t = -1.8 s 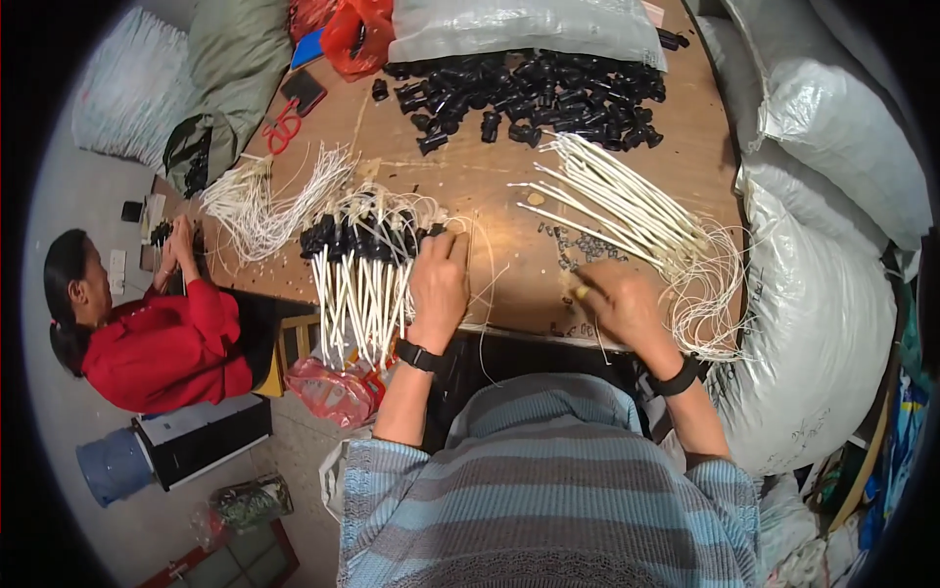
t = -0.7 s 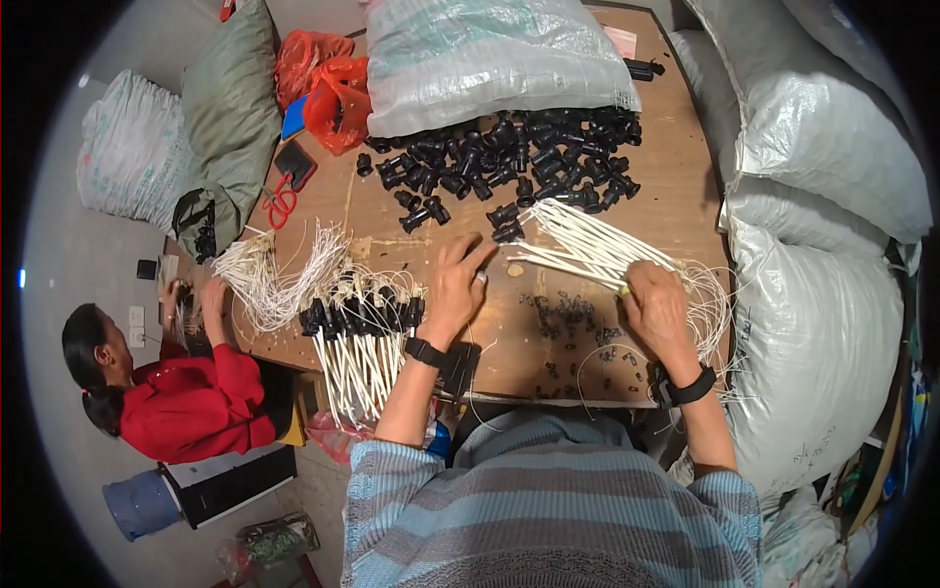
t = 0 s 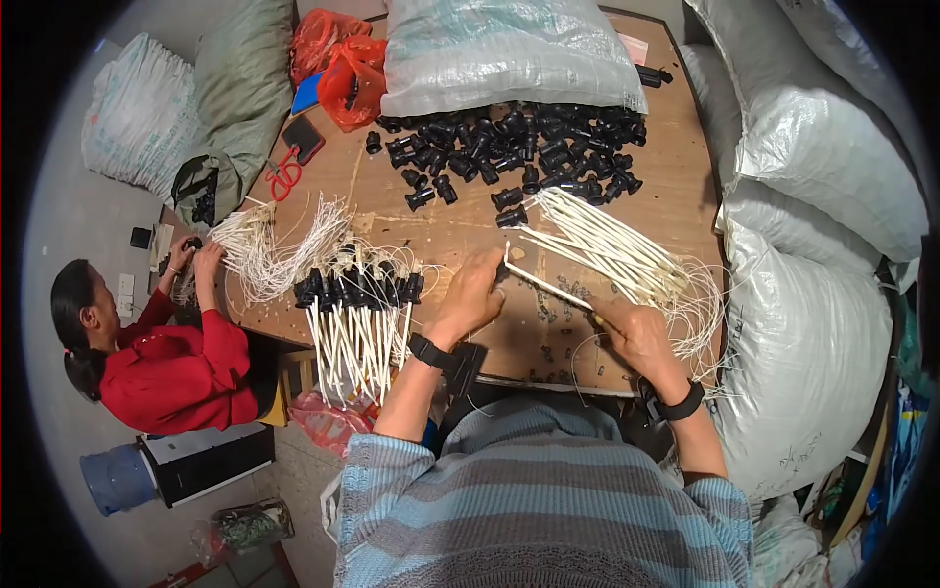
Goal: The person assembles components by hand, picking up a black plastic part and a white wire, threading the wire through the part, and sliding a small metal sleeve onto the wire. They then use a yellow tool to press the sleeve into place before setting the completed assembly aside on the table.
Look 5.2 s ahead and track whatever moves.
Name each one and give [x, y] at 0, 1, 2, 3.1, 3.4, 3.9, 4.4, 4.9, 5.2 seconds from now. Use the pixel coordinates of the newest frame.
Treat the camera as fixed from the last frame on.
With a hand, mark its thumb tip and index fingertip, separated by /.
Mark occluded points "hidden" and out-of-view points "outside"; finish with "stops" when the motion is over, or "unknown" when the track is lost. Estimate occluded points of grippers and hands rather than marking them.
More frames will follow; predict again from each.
black plastic socket: [499, 273] [521, 298] [538, 323] [556, 332] [554, 315] [551, 317] [548, 324] stops
white sleeved wire: [551, 288] [545, 273] hidden [525, 342] [480, 346] [473, 341] [471, 320] [469, 296] [597, 315]
left hand: [492, 281]/[501, 262] [526, 309]/[529, 297] [534, 334]/[551, 308] [506, 284]/[517, 267] [547, 314]/[553, 302] [542, 321]/[552, 303] [538, 322]/[552, 312] [537, 320]/[554, 301] [538, 336]/[558, 311]
right hand: [604, 318]/[592, 301] [556, 334]/[548, 317] [558, 333]/[545, 311] [572, 330]/[568, 323] [567, 317]/[565, 312] [563, 325]/[560, 317] [561, 335]/[558, 325] [572, 339]/[567, 326] [589, 343]/[579, 314]

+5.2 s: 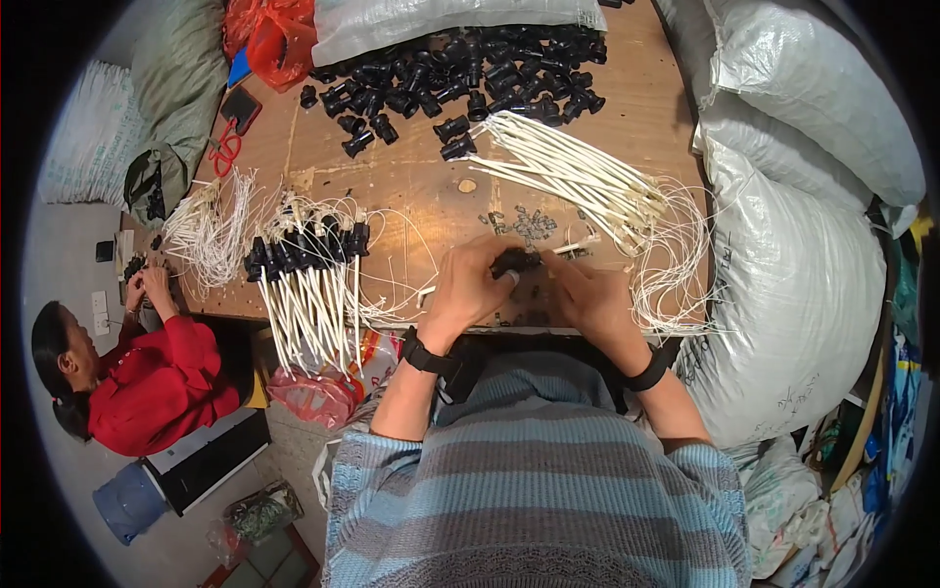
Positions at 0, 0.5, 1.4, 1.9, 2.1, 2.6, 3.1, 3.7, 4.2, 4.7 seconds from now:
black plastic socket: [514, 263] [507, 264] hidden hidden [363, 238] stops
white sleeved wire: [568, 247] [568, 243] [410, 295] [373, 294] [358, 293] stops
black plastic socket: [457, 148] [457, 148] [457, 148] [457, 148] [458, 140] [446, 192] [442, 216] [442, 240] [459, 251] [495, 259]
white sleeved wire: hidden hidden hidden hidden [535, 180] [531, 187] [514, 238] [458, 219] [479, 219] [518, 230]
white sleeved wire: hidden hidden hidden hidden hidden [537, 181] [531, 219] stops
left hand: [502, 274]/[521, 245] [503, 273]/[511, 250] [497, 297]/[504, 276] [404, 237]/[387, 203] [459, 171]/[470, 146] [443, 199]/[451, 178] [439, 223]/[449, 204] [461, 253]/[467, 235] [478, 259]/[484, 236] [507, 273]/[517, 248]
right hand: [560, 278]/[545, 245] [543, 275]/[529, 253] [515, 292]/[525, 288] [518, 293]/[516, 273] [579, 211]/[583, 201] [584, 224]/[588, 215] [582, 272]/[578, 259] [623, 255]/[609, 246] [531, 270]/[532, 260] [525, 292]/[526, 278]

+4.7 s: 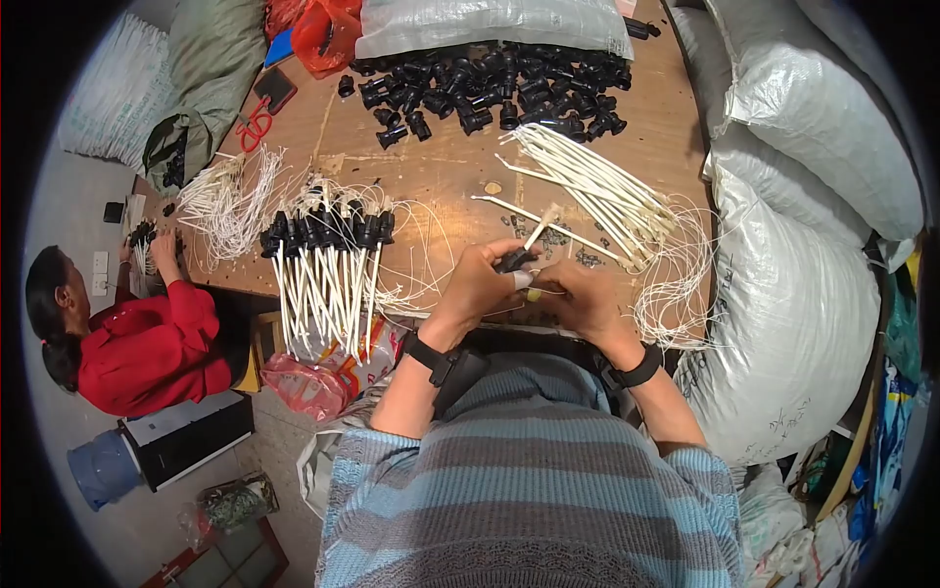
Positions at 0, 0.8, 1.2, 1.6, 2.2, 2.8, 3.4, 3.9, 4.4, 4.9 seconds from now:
black plastic socket: [511, 260] [513, 279] [521, 281] [530, 285] [542, 274] [528, 280] [534, 282] [535, 276] [528, 259] [527, 265]
white sleeved wire: [535, 235] [545, 256] [425, 297] [499, 299] [445, 293] [503, 286] [498, 287] [501, 283] [449, 261] [551, 276]
left hand: [521, 274]/[532, 252] [504, 294]/[526, 268] [513, 279]/[524, 260] [502, 241]/[511, 225] [535, 269]/[552, 259] [489, 260]/[499, 239] [486, 244]/[498, 229] [503, 250]/[512, 239] [521, 272]/[529, 254] [504, 261]/[510, 252]
right hand: [537, 294]/[539, 280] [539, 285]/[538, 277] [539, 288]/[533, 276] [544, 282]/[540, 275] [546, 265]/[539, 259] [545, 271]/[542, 269] [550, 269]/[548, 268] [552, 264]/[549, 263] [544, 265]/[548, 271] [543, 279]/[548, 267]

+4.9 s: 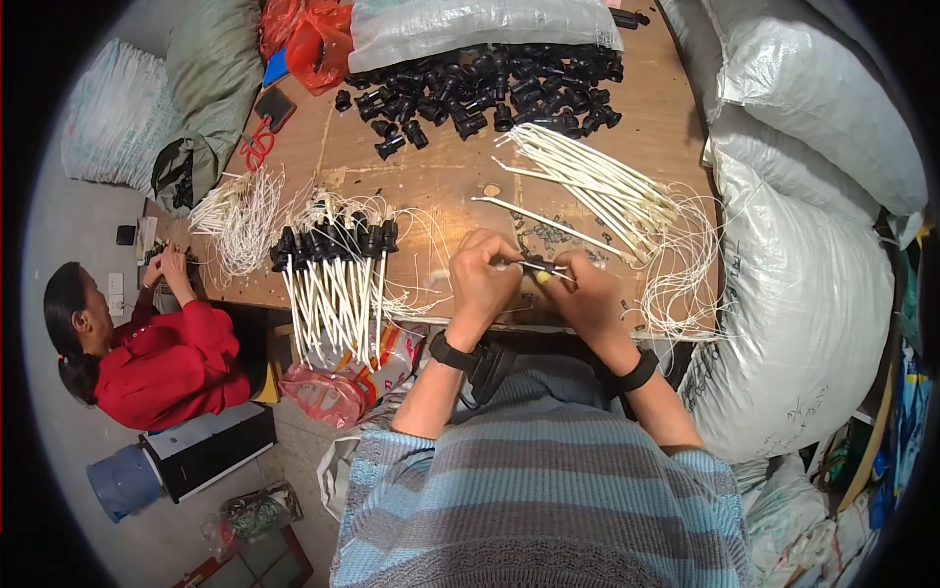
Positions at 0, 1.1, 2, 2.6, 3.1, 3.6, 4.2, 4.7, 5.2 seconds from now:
black plastic socket: [533, 265] hidden hidden hidden [407, 237] stops
white sleeved wire: [558, 275] [432, 281] hidden hidden [391, 288] stops
white sleeved wire: [551, 223] [551, 223] [531, 223] [534, 221] [543, 225] [544, 260] [503, 215] [526, 241] [551, 250]
black plastic socket: hidden hidden hidden [465, 197] [467, 219] [495, 253] [490, 241] [503, 261] [520, 271]
left hand: [510, 262]/[514, 253] [527, 295]/[534, 288] [440, 151]/[424, 112] [457, 197]/[467, 172] [470, 233]/[481, 198] [489, 254]/[514, 243] [499, 252]/[506, 235] [494, 274]/[512, 249] [508, 291]/[531, 260]
right hand: [548, 277]/[553, 265] [546, 295]/[554, 297] [587, 248]/[587, 224] [601, 241]/[602, 230] [591, 269]/[583, 248] [598, 271]/[590, 251] [573, 277]/[571, 260] [552, 266]/[554, 264] [544, 278]/[542, 271]

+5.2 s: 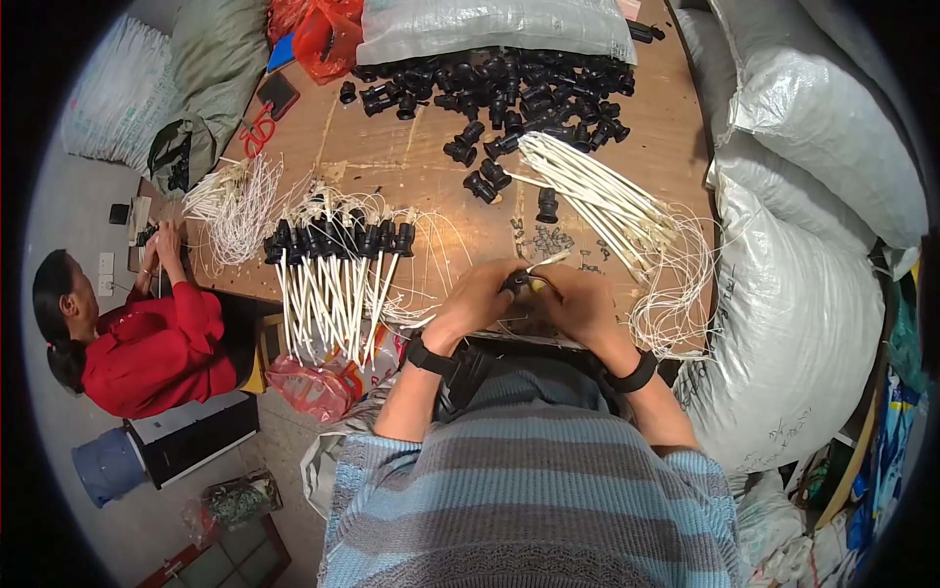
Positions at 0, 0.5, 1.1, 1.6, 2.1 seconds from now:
white sleeved wire: [548, 262] [424, 299] [513, 297] [452, 297] [437, 269]
black plastic socket: [515, 281] [519, 289] [545, 290] [548, 289] [531, 278]
left hand: [502, 299]/[527, 270] [502, 289]/[517, 278] [503, 229]/[516, 211] [542, 287]/[562, 273] [515, 276]/[527, 264]
right hand: [540, 289]/[538, 282] [539, 294]/[536, 285] [561, 286]/[558, 279] [555, 278]/[551, 271] [540, 290]/[543, 282]

